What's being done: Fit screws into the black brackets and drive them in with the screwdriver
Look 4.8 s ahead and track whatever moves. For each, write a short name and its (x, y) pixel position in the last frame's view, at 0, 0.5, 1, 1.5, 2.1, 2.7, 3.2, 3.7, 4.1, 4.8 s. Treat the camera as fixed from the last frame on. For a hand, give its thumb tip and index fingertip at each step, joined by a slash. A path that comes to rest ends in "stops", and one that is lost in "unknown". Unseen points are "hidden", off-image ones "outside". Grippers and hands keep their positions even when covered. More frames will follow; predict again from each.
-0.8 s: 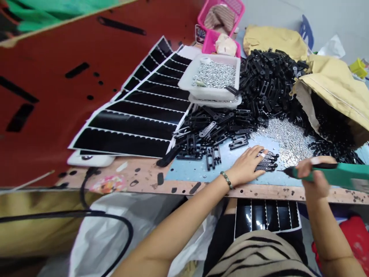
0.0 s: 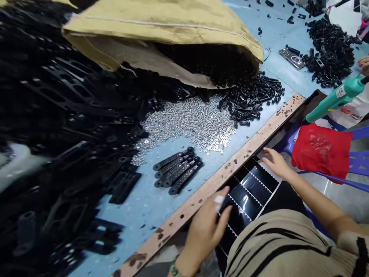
strip of black stickers: hidden hidden (240, 178) (149, 226) (179, 214) (174, 209) (165, 214) (172, 204) (170, 209) (168, 209)
left hand: (226, 205)/(228, 186) (254, 186)/(252, 174) (241, 179)/(249, 172) (164, 227)/(164, 204) (176, 218)/(174, 203) (171, 214)/(173, 198) (163, 214)/(160, 198) (173, 206)/(168, 190) (169, 213)/(168, 196) (167, 215)/(168, 198)
right hand: (264, 159)/(263, 149) (255, 149)/(254, 151) (248, 183)/(243, 161) (187, 189)/(192, 183) (174, 187)/(181, 184) (175, 193)/(176, 181) (169, 180)/(175, 177) stops

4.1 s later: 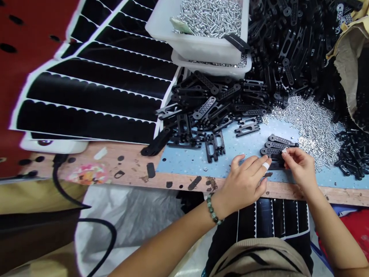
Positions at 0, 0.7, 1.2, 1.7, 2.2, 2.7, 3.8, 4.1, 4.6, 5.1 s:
strip of black stickers: (268, 175) (267, 174) (268, 173) (269, 170) (270, 166) hidden hidden hidden hidden hidden
left hand: (266, 178)/(272, 164) (265, 178)/(271, 165) (267, 177)/(272, 164) (269, 176)/(274, 160) (267, 177)/(273, 164) (261, 168)/(267, 151) (258, 165)/(272, 153) (290, 201)/(305, 187) (294, 242)/(309, 214) (294, 242)/(305, 211)
right hand: (283, 153)/(283, 155) (283, 154)/(283, 155) (281, 154)/(281, 155) (280, 154)/(281, 156) (277, 172)/(273, 175) (285, 152)/(287, 146) (288, 158)/(280, 152) (336, 205)/(331, 197) (301, 224)/(307, 211) (318, 222)/(311, 213)

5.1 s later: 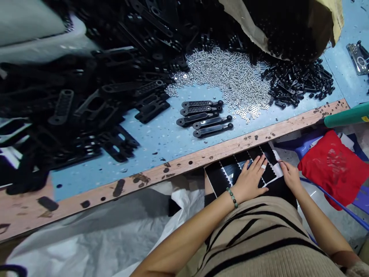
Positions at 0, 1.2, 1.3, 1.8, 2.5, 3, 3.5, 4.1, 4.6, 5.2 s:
bunch of black brackets: (205, 118) (205, 118) (205, 118) (205, 118) (205, 118) (205, 118) (205, 118) (201, 131) (205, 133) (187, 141)
strip of black stickers: hidden (203, 115) (197, 116) (184, 123) (186, 113) (187, 112) (191, 113) hidden hidden hidden
left hand: (266, 189)/(268, 162) (184, 126)/(190, 112) (175, 132)/(181, 116) (173, 146)/(182, 129) (154, 128)/(165, 110) (176, 133)/(184, 119) (181, 130)/(187, 114) (204, 145)/(186, 112) (205, 144)/(196, 120) (149, 129)/(190, 139)
right hand: (281, 163)/(277, 160) (210, 113)/(215, 112) (201, 113)/(208, 114) (189, 118)/(194, 122) (188, 109)/(189, 111) (196, 106)/(198, 110) (198, 109)/(202, 111) (205, 133)/(189, 120) (208, 144)/(195, 134) (186, 112)/(193, 120)

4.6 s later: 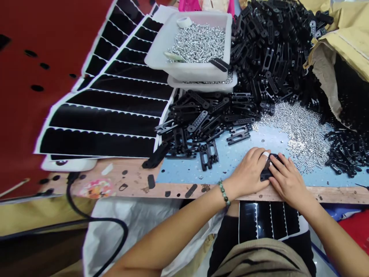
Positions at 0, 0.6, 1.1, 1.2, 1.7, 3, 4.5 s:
bunch of black brackets: (269, 168) (262, 175) (265, 173) (264, 175) (264, 169) stops
left hand: (269, 180)/(272, 157) (255, 163)/(268, 176) (255, 169)/(263, 152) (251, 171)/(265, 155) (263, 189)/(259, 162) (253, 198)/(252, 177) (290, 222)/(303, 215)
right hand: (271, 181)/(265, 168) (277, 156)/(274, 160) (269, 157)/(264, 149) (262, 167)/(256, 155) (281, 175)/(280, 178) (268, 185)/(265, 183) (305, 215)/(310, 203)

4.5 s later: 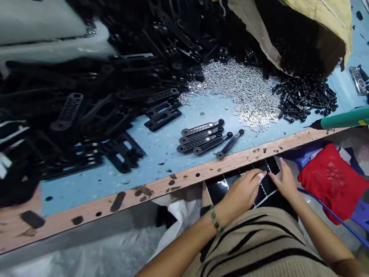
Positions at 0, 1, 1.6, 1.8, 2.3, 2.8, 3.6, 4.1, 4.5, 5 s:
strip of black stickers: hidden (241, 172) (185, 174) (184, 175) (177, 168) (177, 169) (185, 151) (181, 136) (188, 135) hidden
left hand: (255, 183)/(266, 173) (240, 177)/(251, 164) (179, 180)/(185, 161) (179, 180)/(184, 162) (174, 174)/(187, 161) (174, 169)/(181, 154) (174, 163)/(185, 150) (152, 162)/(163, 137) (176, 160)/(183, 143) (192, 160)/(187, 139)
right hand: (273, 172)/(277, 161) (254, 172)/(257, 169) (190, 148)/(196, 150) (193, 147)/(198, 150) (182, 157)/(183, 143) (189, 134)/(197, 136) (193, 138)/(201, 128) (192, 132)/(196, 134) (194, 128)/(200, 132) (199, 131)/(206, 127)

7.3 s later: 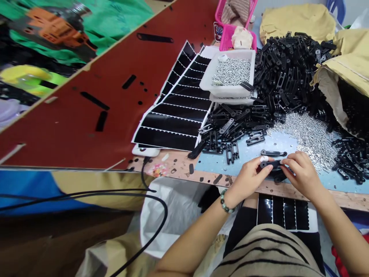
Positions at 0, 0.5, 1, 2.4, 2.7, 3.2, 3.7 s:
bunch of black brackets: (274, 165) (274, 170) (272, 173) (278, 168) (279, 169) (282, 166) (280, 164)
left hand: (271, 166)/(275, 161) (272, 174)/(277, 170) (269, 180)/(275, 174) (274, 174)/(275, 166) (273, 170)/(275, 164) (280, 175)/(276, 147) (279, 177)/(278, 152)
right hand: (284, 166)/(280, 164) (283, 172)/(281, 173) (282, 179)/(279, 177) (276, 171)/(285, 157) (298, 163)/(293, 158) (295, 178)/(295, 168) (285, 171)/(280, 159)

